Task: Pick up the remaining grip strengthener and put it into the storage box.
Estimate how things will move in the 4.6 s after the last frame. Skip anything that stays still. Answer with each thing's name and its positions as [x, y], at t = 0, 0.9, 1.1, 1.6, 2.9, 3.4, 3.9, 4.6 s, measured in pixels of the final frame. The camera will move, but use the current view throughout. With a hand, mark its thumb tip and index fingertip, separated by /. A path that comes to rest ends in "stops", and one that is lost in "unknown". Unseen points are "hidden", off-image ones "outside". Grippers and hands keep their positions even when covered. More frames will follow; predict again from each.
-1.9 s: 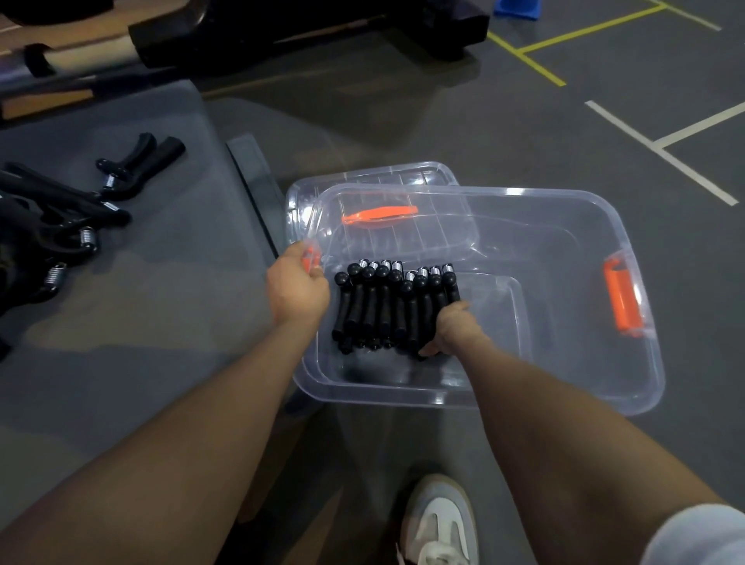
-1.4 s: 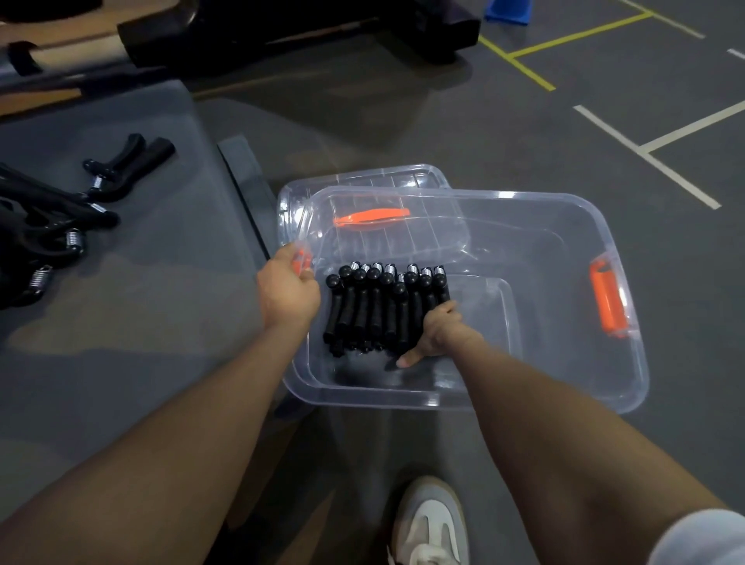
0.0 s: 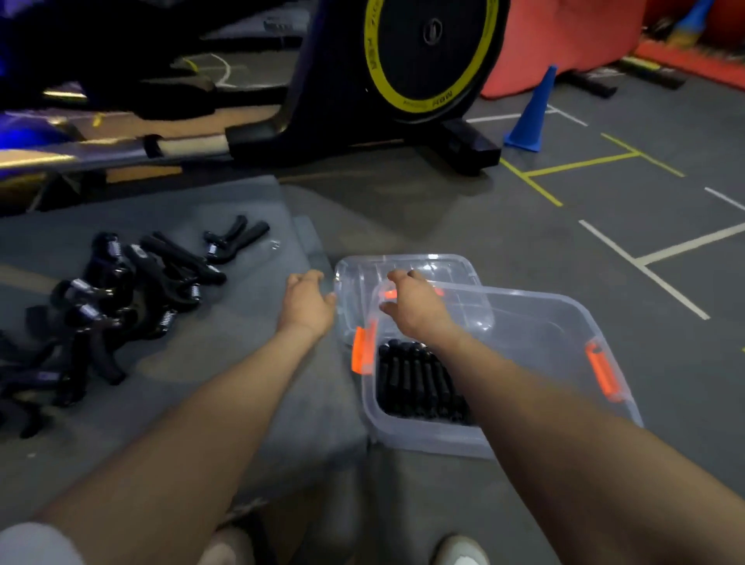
black grip strengthener: [16, 410] outside outside [13, 396] [213, 280] [202, 283] [191, 285] [219, 274]
black grip strengthener: hidden [102, 345] [106, 341] [99, 357] [248, 293] [246, 294] [239, 285] [256, 281]
left hand: [331, 293]/[320, 277] [26, 354]/[22, 393] [43, 359]/[16, 379] [55, 377]/[32, 392] [234, 298]/[236, 284] [235, 299]/[225, 292] [205, 289]/[216, 281] [229, 273]/[243, 281]
right hand: [383, 305]/[392, 279] [88, 370]/[112, 361] [89, 370]/[112, 359] [106, 364]/[124, 349] [241, 296]/[238, 299] [241, 308]/[239, 305] [247, 280]/[231, 285] [253, 277]/[253, 298]

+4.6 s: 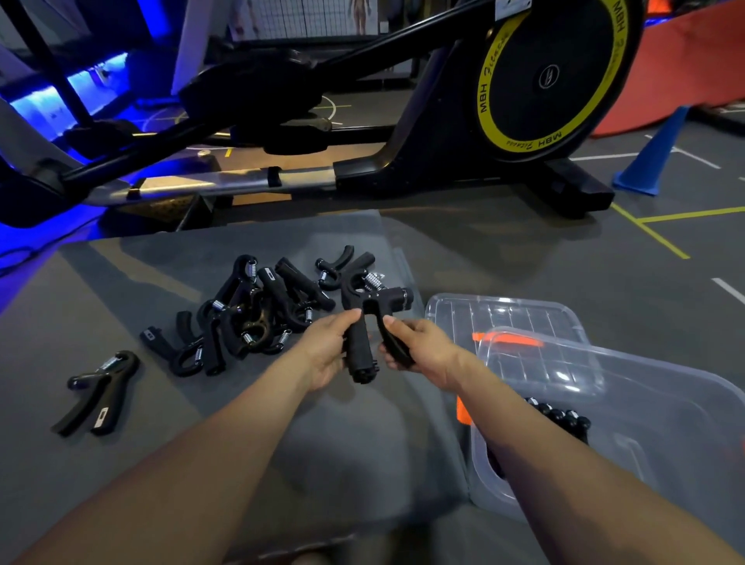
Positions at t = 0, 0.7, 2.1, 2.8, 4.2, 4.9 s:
black grip strengthener: [368, 317] [591, 356] [584, 465] [586, 463] hidden hidden
black grip strengthener: [385, 322] [616, 362] [605, 464] [605, 462] hidden hidden
left hand: [363, 311]/[373, 320] [580, 358]/[591, 359] [586, 358]/[580, 344] [575, 354]/[571, 343] [183, 354]/[174, 343] [165, 357]/[171, 344]
right hand: [383, 317]/[383, 338] [619, 387]/[626, 395] [607, 468]/[631, 461] [611, 463]/[613, 452] [223, 337]/[244, 324] [236, 344]/[249, 325]

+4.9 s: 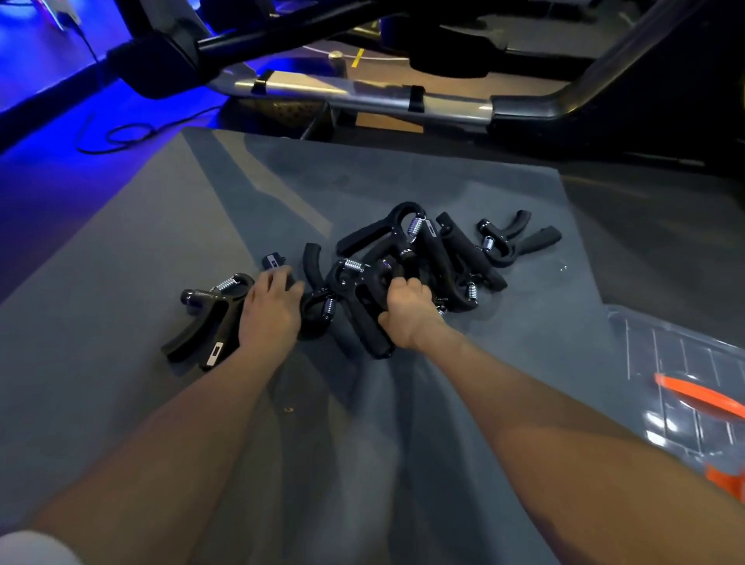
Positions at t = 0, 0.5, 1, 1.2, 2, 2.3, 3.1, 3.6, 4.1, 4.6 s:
black grip strengthener: [300, 294] [347, 314] [440, 385] [448, 395] [482, 369] [493, 352] [626, 360] outside outside outside
black grip strengthener: [387, 285] [427, 313] [544, 376] [540, 399] [521, 363] [531, 347] [661, 376] outside outside outside
left hand: [291, 298]/[297, 282] [345, 325]/[339, 305] [454, 387]/[464, 393] [464, 395]/[462, 392] [489, 368]/[495, 352] [494, 351]/[500, 342] [629, 378]/[659, 361] outside outside outside
right hand: [382, 309]/[398, 288] [432, 324]/[448, 304] [568, 389]/[559, 380] [560, 407]/[558, 421] [515, 346]/[520, 363] [524, 364]/[530, 344] [643, 377]/[653, 393] outside outside outside

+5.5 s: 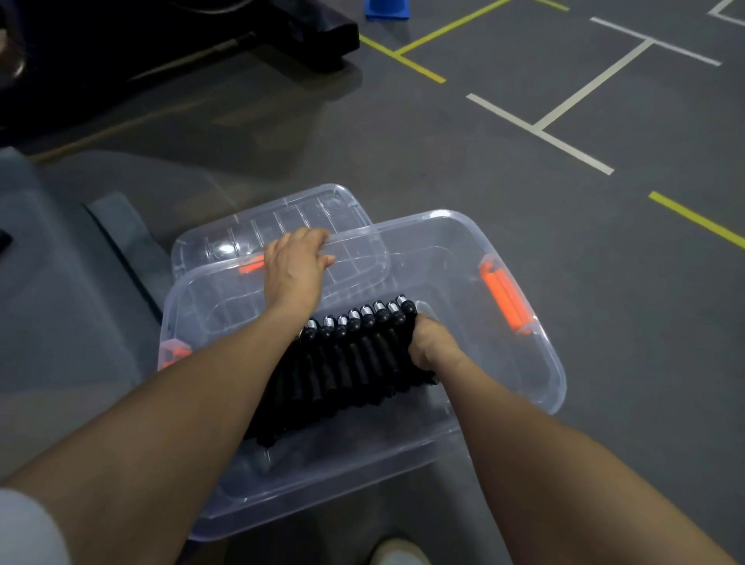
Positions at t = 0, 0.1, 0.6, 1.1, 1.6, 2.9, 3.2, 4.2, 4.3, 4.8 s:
black grip strengthener: [414, 335] [414, 335] hidden hidden hidden hidden hidden [324, 414] stops
left hand: [331, 249]/[325, 233] [331, 255]/[327, 228] outside outside outside outside outside outside outside outside
right hand: [406, 342]/[412, 317] [409, 340]/[412, 319] [101, 329]/[130, 274] outside outside outside outside outside [6, 477]/[24, 462] outside/[5, 471]

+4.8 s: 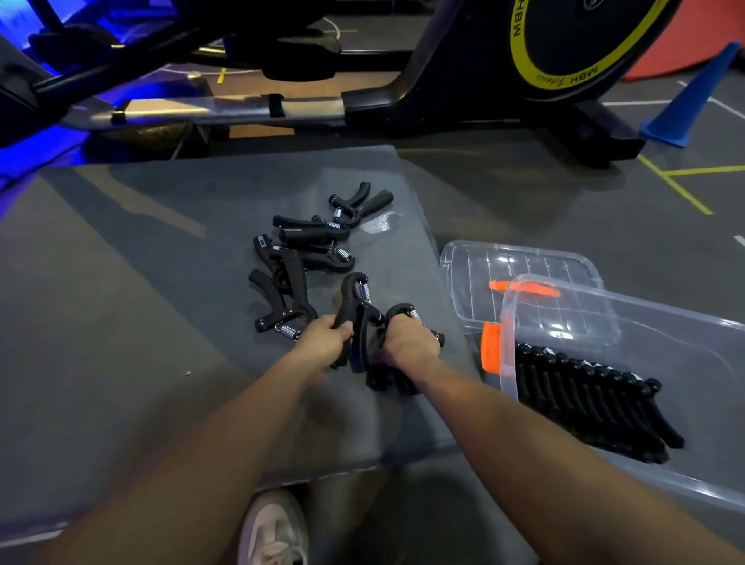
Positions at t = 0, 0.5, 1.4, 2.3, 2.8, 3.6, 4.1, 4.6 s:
black grip strengthener: [355, 317] [358, 317] [366, 321] [634, 269] outside [678, 389] [681, 395] [673, 394]
black grip strengthener: [398, 346] [395, 345] [348, 318] [678, 283] outside [711, 390] stops
left hand: [350, 324]/[356, 325] [347, 320]/[355, 319] [356, 301]/[362, 328] [611, 241]/[620, 263] [730, 350]/outside [659, 386]/[651, 389] [673, 395]/[666, 399] [656, 395]/[648, 392]
right hand: [389, 343]/[392, 332] [396, 337]/[403, 329] [359, 321]/[362, 334] [626, 273]/[647, 285] outside [713, 410]/[695, 404] [709, 418]/[692, 412] [706, 418]/[694, 411]

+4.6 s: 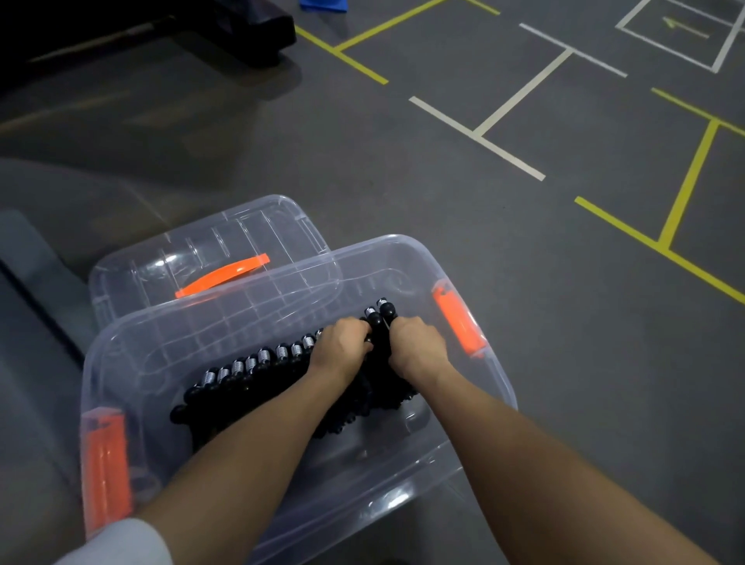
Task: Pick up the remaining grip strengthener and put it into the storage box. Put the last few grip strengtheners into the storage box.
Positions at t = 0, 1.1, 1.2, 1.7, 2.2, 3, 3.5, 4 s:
black grip strengthener: [375, 335] [381, 348] [382, 359] [382, 359] [382, 359] [382, 359] [382, 359] hidden
black grip strengthener: [390, 328] [407, 343] [401, 338] [252, 424] [211, 504] [252, 506] [248, 512] [248, 512]
left hand: [366, 343]/[362, 339] [380, 395]/[395, 345] [358, 397]/[380, 355] [170, 447]/[196, 404] [117, 467]/[90, 432] [114, 466]/[88, 428] [101, 462]/[76, 430] outside
right hand: [403, 348]/[398, 340] [429, 343]/[418, 341] [429, 341]/[415, 340] [315, 399]/[301, 387] [253, 478]/[241, 450] [278, 492]/[264, 460] [160, 438]/[162, 419] outside

